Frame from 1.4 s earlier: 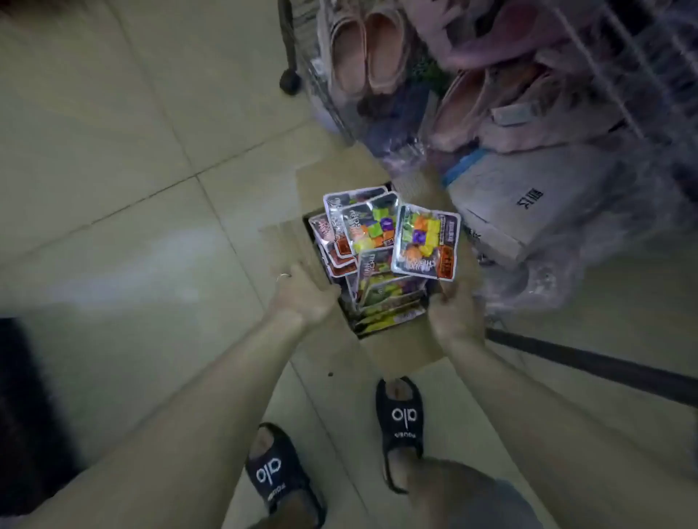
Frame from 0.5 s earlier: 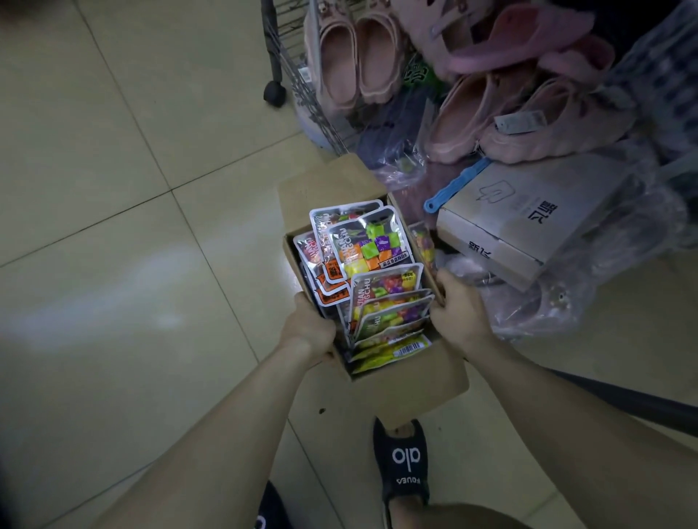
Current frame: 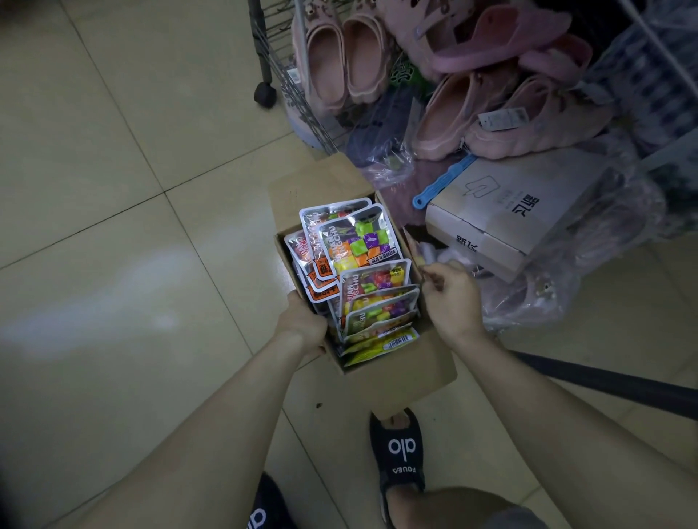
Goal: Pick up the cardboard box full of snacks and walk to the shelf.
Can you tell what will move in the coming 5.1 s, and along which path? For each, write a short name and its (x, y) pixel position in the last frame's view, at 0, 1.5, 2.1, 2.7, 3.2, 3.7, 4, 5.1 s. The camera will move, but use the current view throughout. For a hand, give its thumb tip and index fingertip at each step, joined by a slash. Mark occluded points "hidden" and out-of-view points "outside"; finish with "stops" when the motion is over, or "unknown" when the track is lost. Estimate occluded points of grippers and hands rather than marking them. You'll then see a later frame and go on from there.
open cardboard box of snacks: (354, 286) (331, 328) hidden hidden hidden hidden hidden hidden
square gummy packet, green and purple: (360, 241) (326, 255) hidden hidden hidden hidden hidden hidden
square gummy packet, multicolored: (323, 218) (295, 246) hidden hidden hidden hidden hidden hidden
left hand: (326, 315)/(311, 300) (285, 363)/(284, 343) unknown
right hand: (431, 283)/(418, 270) (396, 289)/(392, 289) unknown

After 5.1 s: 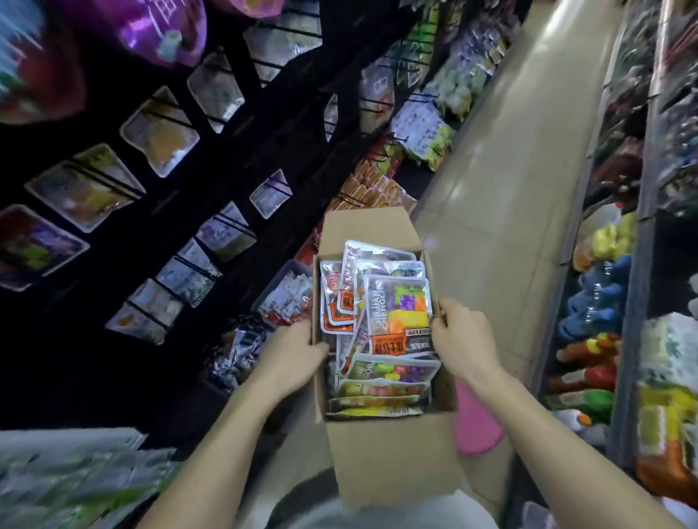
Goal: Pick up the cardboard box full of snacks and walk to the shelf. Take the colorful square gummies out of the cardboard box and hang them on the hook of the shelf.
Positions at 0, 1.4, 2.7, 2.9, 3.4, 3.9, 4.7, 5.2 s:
open cardboard box of snacks: (378, 347) (385, 323) (382, 338) stops
square gummy packet, yellow, orange and purple: (398, 316) (375, 309) (365, 327) (368, 327) (365, 329) (361, 333) (351, 349) (357, 339)
square gummy packet, green and purple: (388, 269) (358, 314) (362, 340) hidden hidden hidden hidden hidden
square gummy packet, multicolored: (362, 254) (350, 320) (361, 348) hidden hidden hidden hidden hidden
left hand: (321, 346)/(323, 348) (406, 339)/(402, 335) (385, 335)/(384, 334) (373, 335)/(360, 331) (369, 335)/(353, 339) (369, 336)/(360, 340) (359, 355)/(353, 354) (366, 347)/(356, 346)
right hand: (444, 320)/(440, 325) (373, 289)/(363, 291) (365, 311)/(356, 309) (372, 317)/(357, 310) (377, 327)/(362, 316) (377, 330)/(363, 328) (373, 348)/(351, 331) (377, 339)/(375, 329)

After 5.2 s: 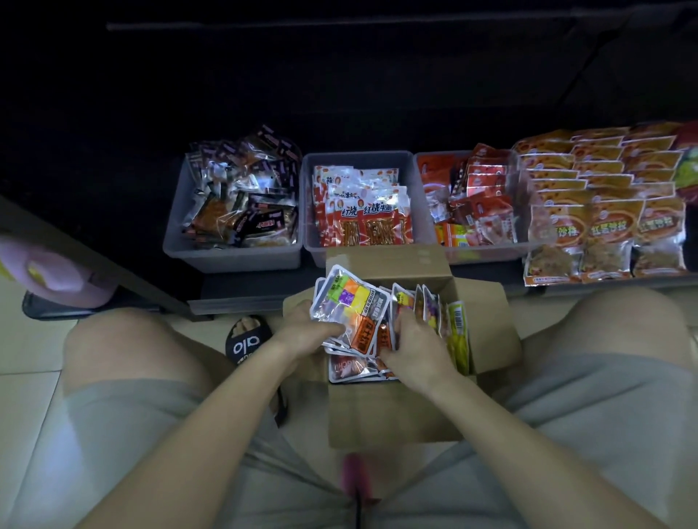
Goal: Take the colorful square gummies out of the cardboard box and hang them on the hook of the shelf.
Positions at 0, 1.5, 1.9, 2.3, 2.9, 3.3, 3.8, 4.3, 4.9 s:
square gummy packet, mostly red and orange: hidden (397, 237) (276, 128) (163, 80) outside hidden hidden hidden hidden
square gummy packet, green, orange and yellow: hidden (451, 196) (347, 76) (249, 35) outside outside hidden outside outside
square gummy packet, yellow, orange and purple: (351, 309) (292, 227) (235, 140) hidden hidden hidden hidden hidden hidden
left hand: (348, 333)/(340, 315) (288, 255)/(291, 237) (277, 188)/(273, 147) (181, 139)/(216, 124) outside/(93, 28) outside unknown
right hand: (378, 345)/(393, 330) (442, 224)/(431, 218) (360, 119)/(354, 112) (277, 73)/(261, 60) outside/(186, 19) outside unknown

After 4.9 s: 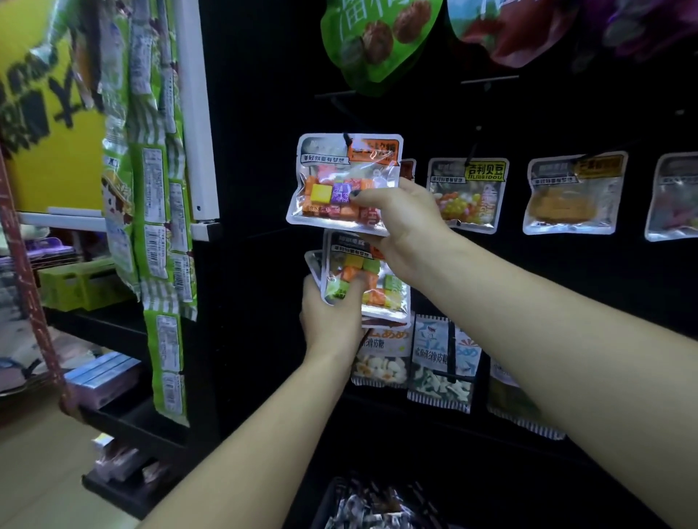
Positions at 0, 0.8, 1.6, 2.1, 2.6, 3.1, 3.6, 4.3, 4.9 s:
square gummy packet, mostly red and orange: (346, 183) (378, 192) (380, 194) (380, 194) (380, 194) hidden hidden hidden hidden
square gummy packet, green, orange and yellow: (366, 277) (363, 277) (371, 276) (383, 275) (397, 276) (359, 196) (336, 173) (345, 191) (374, 194)
square gummy packet, yellow, orange and purple: hidden hidden hidden hidden (336, 266) (369, 282) stops
left hand: (363, 272)/(344, 264) (364, 279)/(348, 281) (363, 267)/(347, 277) (340, 264)/(340, 276) (344, 270)/(344, 278) (349, 276)/(344, 282) stops
right hand: (353, 205)/(358, 192) (378, 210)/(382, 203) (379, 273)/(380, 275) (394, 278)/(396, 270) (413, 274)/(425, 265) (380, 200)/(392, 181) (360, 180)/(371, 162) (366, 192)/(374, 181) (391, 182)/(409, 196)

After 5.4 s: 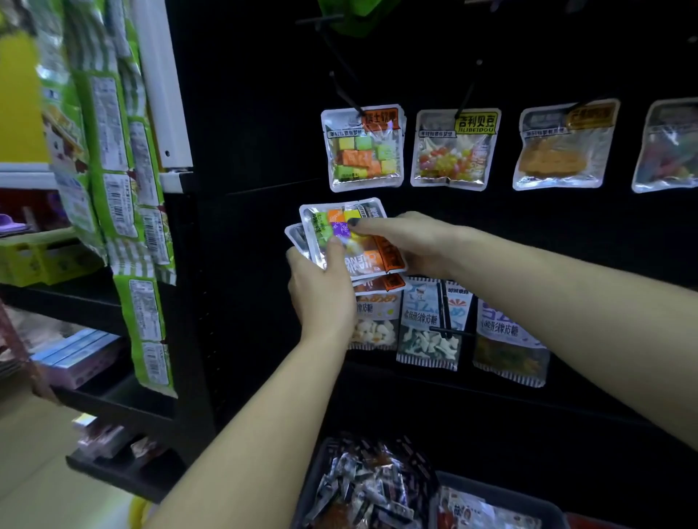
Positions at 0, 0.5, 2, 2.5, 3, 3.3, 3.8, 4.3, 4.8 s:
square gummy packet, yellow, orange and purple: (352, 240) (386, 243) (347, 209) (345, 111) (335, 128) (347, 138) (363, 146) (368, 140) (368, 140)
square gummy packet, green and purple: hidden (317, 229) hidden (341, 206) (329, 210) (338, 216) (351, 228) (335, 229) (371, 234)
square gummy packet, multicolored: (376, 286) hidden (353, 286) (349, 238) (344, 245) (352, 255) (364, 266) (362, 276) (324, 267)
left hand: (332, 235)/(324, 241) (328, 233)/(330, 243) (330, 205)/(320, 194) (316, 148)/(304, 153) (320, 180)/(296, 172) (333, 191)/(307, 183) (335, 223)/(315, 201) (346, 228)/(274, 189) (333, 228)/(286, 207)
right hand: (348, 228)/(363, 245) (389, 236)/(408, 227) (375, 209)/(377, 205) (355, 143)/(366, 102) (341, 145)/(353, 123) (350, 147)/(374, 139) (365, 151)/(390, 158) (358, 246)/(373, 248) (403, 220)/(402, 215)

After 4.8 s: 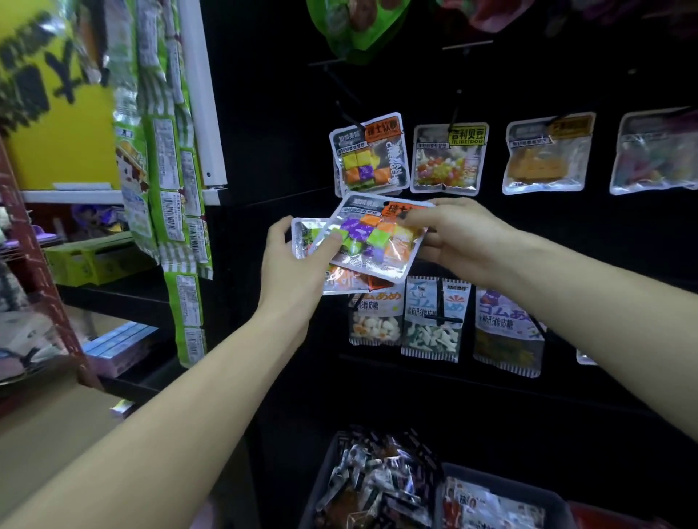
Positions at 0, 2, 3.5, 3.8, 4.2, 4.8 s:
square gummy packet, green and purple: (373, 236) (364, 158) hidden hidden hidden hidden
square gummy packet, multicolored: (333, 265) (351, 239) (337, 148) (350, 154) (357, 152) (359, 153)
left hand: (341, 231)/(300, 215) (338, 227)/(316, 215) (324, 152)/(308, 161) (329, 165)/(321, 178) (341, 156)/(325, 150) (348, 148)/(330, 161)
right hand: (400, 224)/(399, 219) (373, 177)/(408, 179) (384, 133)/(376, 127) (389, 132)/(385, 129) (386, 138)/(397, 139) (385, 153)/(396, 132)

